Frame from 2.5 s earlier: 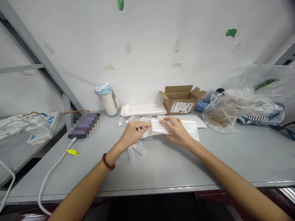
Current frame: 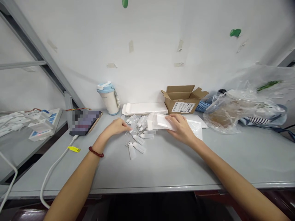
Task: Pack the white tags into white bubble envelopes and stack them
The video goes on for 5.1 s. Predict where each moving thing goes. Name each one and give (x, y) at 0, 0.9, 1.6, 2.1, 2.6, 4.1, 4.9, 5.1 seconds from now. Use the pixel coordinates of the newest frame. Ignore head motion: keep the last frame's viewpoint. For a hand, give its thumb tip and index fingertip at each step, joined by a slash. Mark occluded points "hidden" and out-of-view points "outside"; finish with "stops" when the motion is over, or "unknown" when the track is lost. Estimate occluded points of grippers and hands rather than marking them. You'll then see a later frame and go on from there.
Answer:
white bubble envelope: (175, 126) (174, 127) (175, 129) (174, 128) (166, 131) (182, 128) (194, 116) (194, 116)
right hand: (168, 128)/(164, 118) (166, 130)/(162, 121) (164, 133)/(159, 124) (166, 130)/(162, 122) (164, 136)/(156, 128) (165, 129)/(159, 128) (174, 128)/(170, 118) (178, 126)/(171, 118)

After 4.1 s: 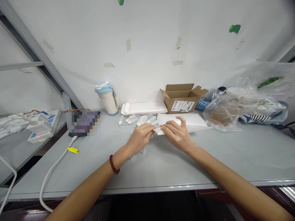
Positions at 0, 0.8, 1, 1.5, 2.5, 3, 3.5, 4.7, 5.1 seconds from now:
white bubble envelope: (179, 128) (187, 116) (183, 115) stops
white bubble envelope: (144, 107) (144, 107) (144, 107) (145, 107) (156, 114) (164, 117) (167, 120) (176, 130) (176, 130)
left hand: (153, 131)/(159, 131) (160, 116)/(159, 115) (150, 112)/(151, 110) (144, 110)/(145, 111) (156, 131)/(161, 128) (145, 120)/(147, 116) (145, 120)/(145, 118) (155, 124)/(153, 130) (145, 117)/(146, 122)
right hand: (164, 129)/(159, 128) (174, 127)/(169, 118) (177, 125)/(170, 117) (180, 124)/(171, 118) (163, 127)/(160, 117) (175, 123)/(163, 113) (172, 125)/(160, 116) (162, 139)/(154, 120) (162, 139)/(155, 121)

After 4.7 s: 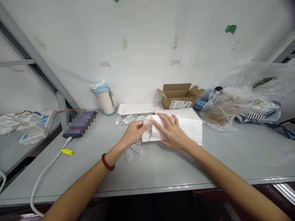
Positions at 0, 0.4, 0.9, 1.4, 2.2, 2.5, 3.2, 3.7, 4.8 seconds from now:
white bubble envelope: (172, 130) (173, 130) (171, 130) (173, 130) (178, 133) (177, 132) (174, 133) (169, 133) (166, 124)
small white tag: (118, 120) (118, 120) (118, 119) (123, 116) (144, 128) (145, 128) (151, 129) hidden hidden
left hand: (152, 124)/(150, 130) (142, 117)/(143, 122) (119, 121)/(119, 118) (125, 114)/(125, 115) (146, 128)/(142, 128) (146, 128)/(142, 129) (151, 131)/(150, 129) (153, 134)/(148, 134) (123, 119)/(123, 119)
right hand: (160, 139)/(151, 120) (159, 139)/(152, 120) (159, 139)/(152, 122) (160, 139)/(152, 122) (157, 139)/(154, 120) (161, 139)/(158, 116) (160, 138)/(153, 122) (158, 139)/(152, 122) (165, 129)/(161, 117)

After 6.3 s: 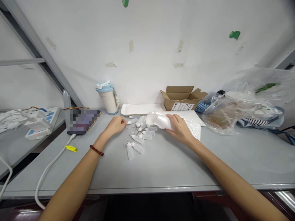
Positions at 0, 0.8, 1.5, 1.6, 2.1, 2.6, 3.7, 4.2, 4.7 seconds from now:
white bubble envelope: (173, 125) (172, 128) (169, 130) (169, 130) (168, 130) (167, 131) (170, 132) (169, 134) (166, 129)
small white tag: (131, 122) (145, 124) (149, 125) hidden hidden hidden hidden hidden hidden
left hand: (127, 123)/(126, 126) (147, 125)/(147, 127) (149, 127)/(150, 128) (149, 127)/(149, 127) (145, 124)/(141, 121) (148, 136)/(151, 131) (151, 131)/(144, 135) (152, 133)/(143, 135) (150, 122)/(147, 129)
right hand: (169, 128)/(165, 117) (167, 132)/(161, 121) (164, 134)/(157, 123) (164, 135)/(157, 123) (164, 135)/(158, 123) (164, 133)/(159, 123) (162, 134)/(154, 128) (161, 136)/(152, 128) (167, 132)/(155, 123)

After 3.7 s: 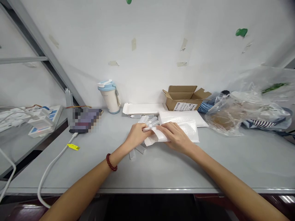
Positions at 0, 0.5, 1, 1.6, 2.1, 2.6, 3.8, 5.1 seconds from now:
white bubble envelope: (172, 132) (171, 134) (168, 129) (170, 128) (175, 128) (182, 129) (188, 142) (189, 136)
left hand: (153, 131)/(146, 135) (154, 133)/(144, 135) (152, 122)/(149, 129) (152, 119)/(152, 130) (149, 118)/(150, 125) (159, 133)/(164, 132) (164, 143)/(161, 148) (171, 155)/(173, 144)
right hand: (164, 134)/(156, 128) (163, 136)/(154, 128) (169, 132)/(157, 123) (170, 131)/(161, 120) (171, 129)/(161, 125) (167, 130)/(168, 129) (169, 123)/(177, 130) (172, 120)/(176, 125)

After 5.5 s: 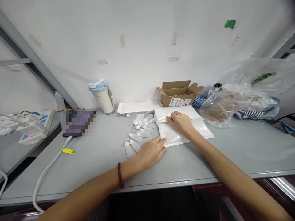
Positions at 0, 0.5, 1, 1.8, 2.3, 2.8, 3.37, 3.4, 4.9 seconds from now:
white bubble envelope: (139, 107) (139, 107) (139, 107) (139, 107) (139, 105) (137, 96) (150, 103) (151, 103) (168, 124)
left hand: (165, 148)/(165, 145) (145, 122)/(148, 121) (125, 117)/(130, 115) (127, 116)/(131, 114) (126, 117)/(129, 112) (123, 111)/(125, 104) (131, 117)/(134, 113) (132, 118)/(136, 113) (150, 129)/(152, 128)
right hand: (169, 116)/(171, 120) (167, 118)/(172, 125) (167, 118)/(173, 124) (166, 117)/(172, 123) (166, 117)/(172, 123) (166, 116)/(170, 107) (167, 118)/(169, 109) (167, 118)/(168, 110) (157, 137)/(156, 115)

